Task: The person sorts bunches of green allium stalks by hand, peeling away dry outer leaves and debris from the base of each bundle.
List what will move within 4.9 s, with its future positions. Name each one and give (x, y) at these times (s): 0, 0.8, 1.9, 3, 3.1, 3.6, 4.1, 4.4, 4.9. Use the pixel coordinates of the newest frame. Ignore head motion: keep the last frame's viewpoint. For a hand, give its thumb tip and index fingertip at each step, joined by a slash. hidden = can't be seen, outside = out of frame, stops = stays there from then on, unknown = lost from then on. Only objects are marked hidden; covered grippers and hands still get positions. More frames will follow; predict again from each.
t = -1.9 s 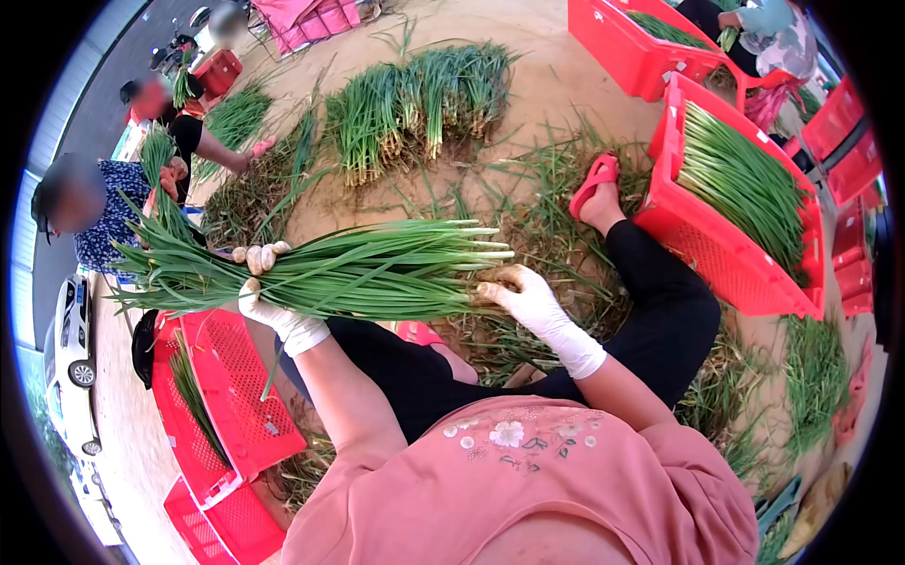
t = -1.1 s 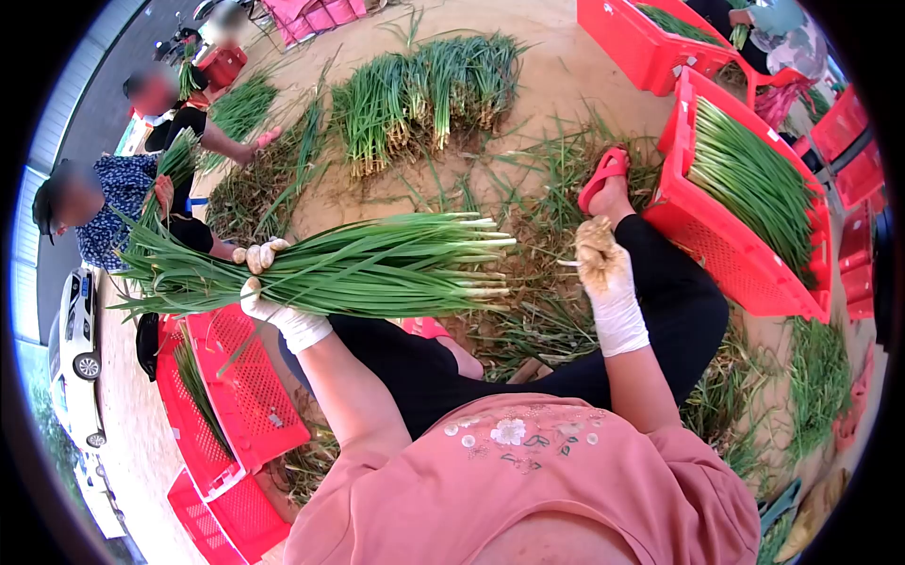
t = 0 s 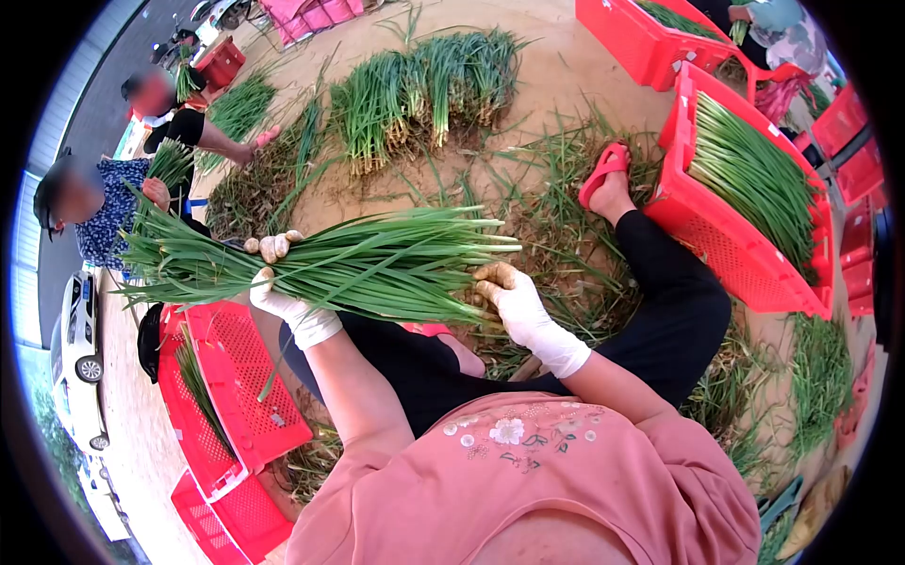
bunch of green allium stalks: (339, 263) (334, 259) (345, 261) (366, 256) (366, 257) (356, 250) (359, 255) (344, 255) (351, 257)
left hand: (269, 275)/(253, 248) (268, 271)/(253, 249) (247, 273)/(253, 259) (276, 250)/(279, 245) (271, 253)/(274, 246) (264, 258)/(266, 247) (267, 253)/(272, 250) (252, 264)/(257, 257) (272, 249)/(274, 241)
right hand: (477, 290)/(474, 282) (472, 267)/(477, 259) (638, 213)/(633, 213) (516, 250)/(512, 235) (573, 224)/(567, 230) (498, 251)/(487, 241) (487, 264)/(478, 263) (545, 224)/(534, 223) (478, 249)/(476, 237)

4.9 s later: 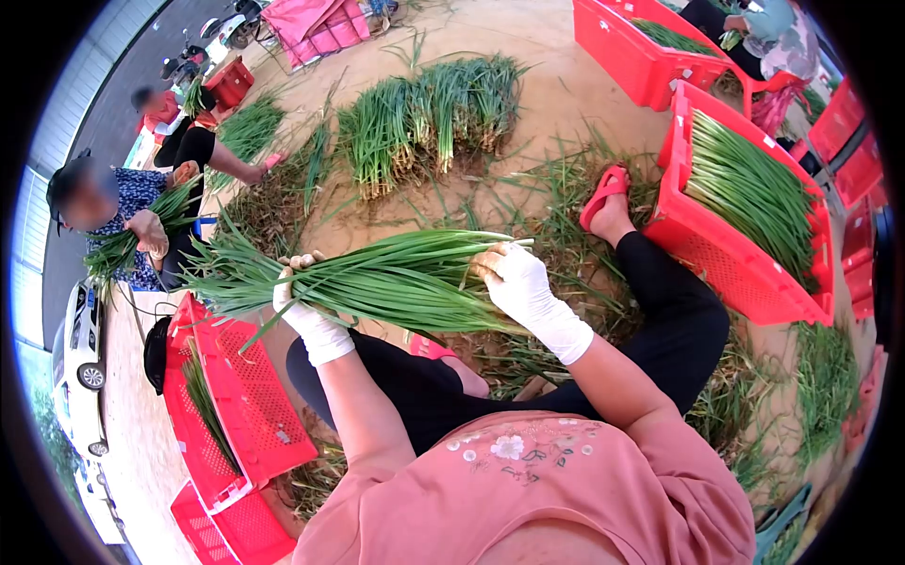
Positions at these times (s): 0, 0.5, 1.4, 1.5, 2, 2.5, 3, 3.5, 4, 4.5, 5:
bunch of green allium stalks: (361, 280) (351, 276) (397, 242) (391, 233) (388, 228) (387, 238) (386, 242) (392, 248) (395, 254) (405, 253) (402, 253)
left hand: (285, 270)/(287, 262) (258, 285)/(267, 278) (315, 261)/(320, 252) (315, 260)/(314, 251) (320, 246)/(312, 239) (336, 241)/(327, 234) (327, 235)/(331, 230) (356, 251)/(338, 228) (346, 243)/(340, 230) (347, 230)/(355, 227) (359, 237)/(351, 222)
right hand: (481, 273)/(480, 261) (610, 269)/(618, 264) (592, 208)/(586, 210) (645, 195)/(635, 203) (479, 209)/(473, 216) (501, 219)/(507, 203) (499, 227)/(503, 215) (485, 249)/(482, 230) (498, 252)/(490, 244) (532, 279)/(527, 268) (656, 259)/(658, 249)

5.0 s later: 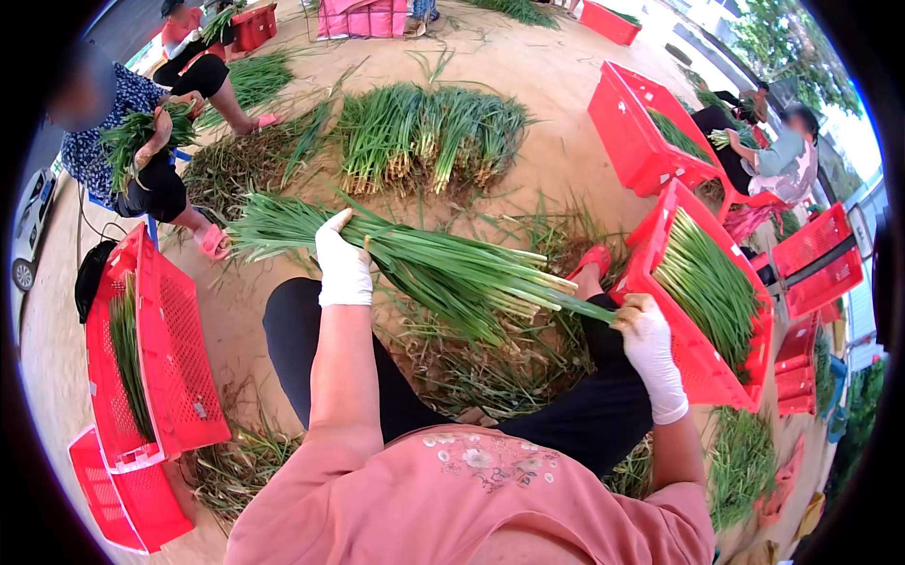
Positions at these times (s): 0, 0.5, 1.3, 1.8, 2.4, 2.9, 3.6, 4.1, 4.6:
bunch of green allium stalks: (399, 258) (370, 246) (382, 254) (372, 254) (361, 250) (360, 251) (360, 248) stops
left hand: (352, 228)/(347, 210) (320, 242)/(305, 212) (335, 237)/(324, 215) (336, 225)/(334, 211) (302, 213)/(309, 209) (308, 215)/(314, 211) (306, 211)/(308, 209) (287, 209)/(288, 208) (313, 208)/(313, 206)
right hand: (626, 325)/(630, 318) (561, 310)/(574, 287) (506, 275)/(511, 264) (494, 285)/(495, 275) (512, 291)/(514, 283) (475, 278)/(491, 259) (547, 304)/(552, 308) (493, 293)/(494, 287) (533, 320)/(538, 325)

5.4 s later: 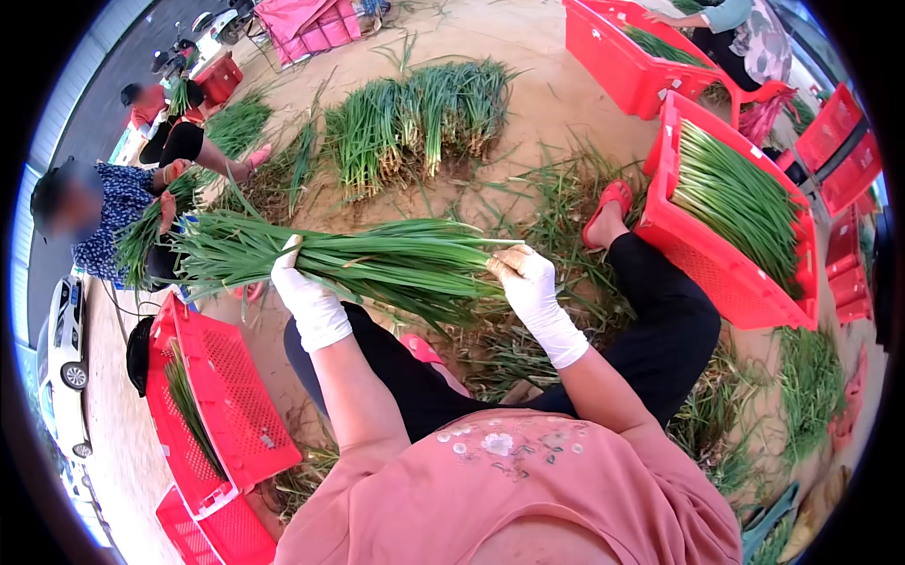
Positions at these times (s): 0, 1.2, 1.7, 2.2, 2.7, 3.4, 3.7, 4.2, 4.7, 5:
bunch of green allium stalks: (349, 260) (344, 270) (361, 260) (369, 266) (355, 266) (363, 253) (360, 255) (364, 239) (346, 217) (362, 212)
left hand: (293, 239)/(300, 236) (276, 253)/(281, 246) (277, 244)/(290, 240) (268, 256)/(283, 252) (278, 251)/(282, 248) (341, 235)/(345, 227) (359, 232)/(361, 226) (377, 227)/(385, 226) (273, 199)/(276, 187) (287, 199)/(283, 187)
right hand: (491, 268)/(495, 258) (500, 285)/(501, 274) (623, 248)/(617, 265) (543, 274)/(540, 274) (473, 288)/(469, 281) (447, 269)/(445, 268) (463, 280)/(456, 271) (478, 203)/(466, 214) (584, 308)/(591, 293) (491, 256)/(497, 243)

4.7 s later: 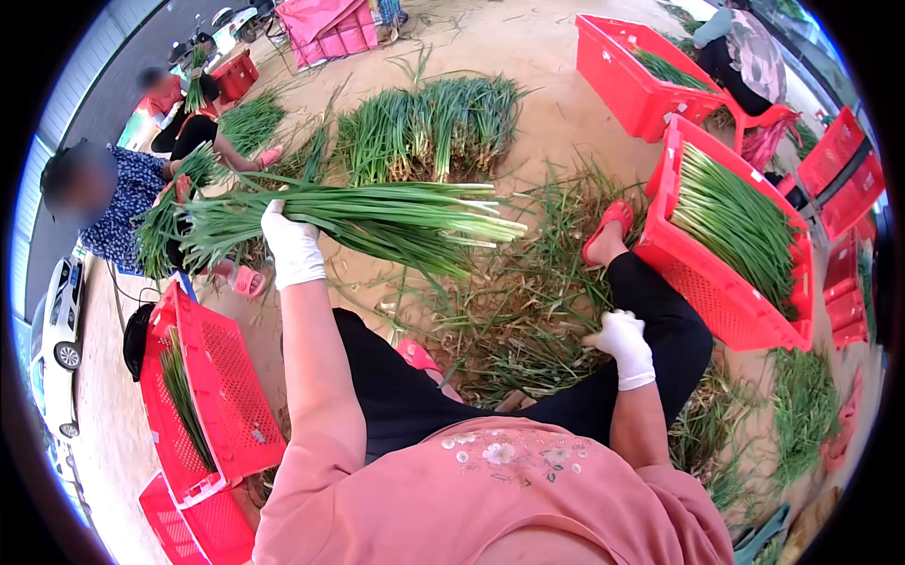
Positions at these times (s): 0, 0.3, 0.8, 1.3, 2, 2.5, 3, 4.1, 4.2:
bunch of green allium stalks: (356, 219) (373, 213) (382, 222) (384, 216) (387, 238) (378, 243) (387, 255) (373, 242) (369, 242)
left hand: (287, 195)/(291, 184) (302, 196)/(299, 184) (321, 197)/(324, 185) (293, 206)/(299, 196) (302, 227)/(301, 217) (288, 231)/(296, 225) (310, 232)/(314, 225) (294, 245)/(293, 233) (289, 245)/(290, 235)
right hand: (580, 319)/(588, 306) (494, 264)/(500, 253) (528, 281)/(537, 282) (549, 256)/(505, 245) (549, 268)/(541, 266) (628, 252)/(625, 253) (477, 293)/(474, 288) (513, 281)/(503, 284) (539, 278)/(535, 276)

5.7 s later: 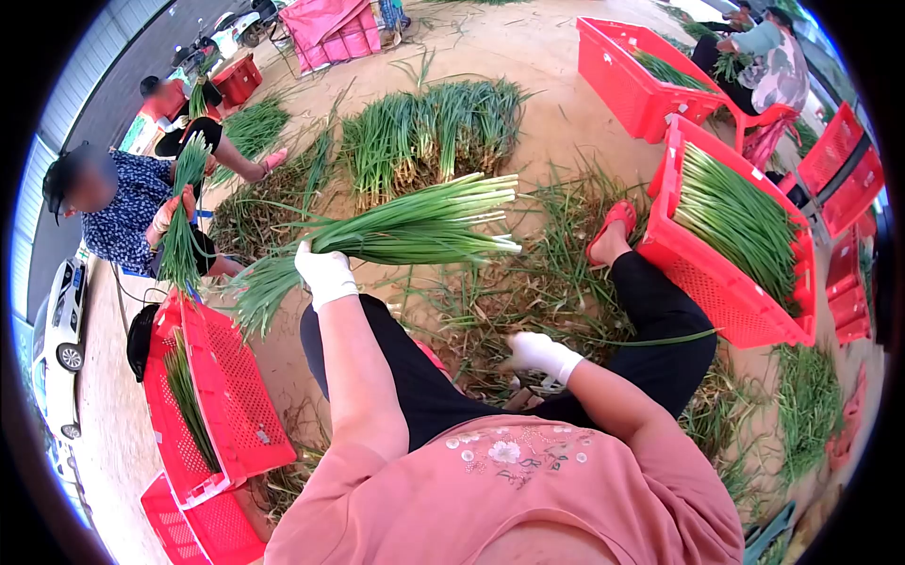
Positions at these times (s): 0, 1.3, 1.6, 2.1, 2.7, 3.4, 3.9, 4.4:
bunch of green allium stalks: (379, 234) (381, 243) (385, 248) (381, 245) (383, 248) (400, 255) stops
right hand: (498, 356)/(502, 344) (488, 282)/(483, 274) (483, 301)/(479, 304) (562, 307)/(570, 306) (539, 258)/(534, 260) (507, 261)/(507, 252) (517, 260)/(515, 251) (528, 273)/(531, 269)

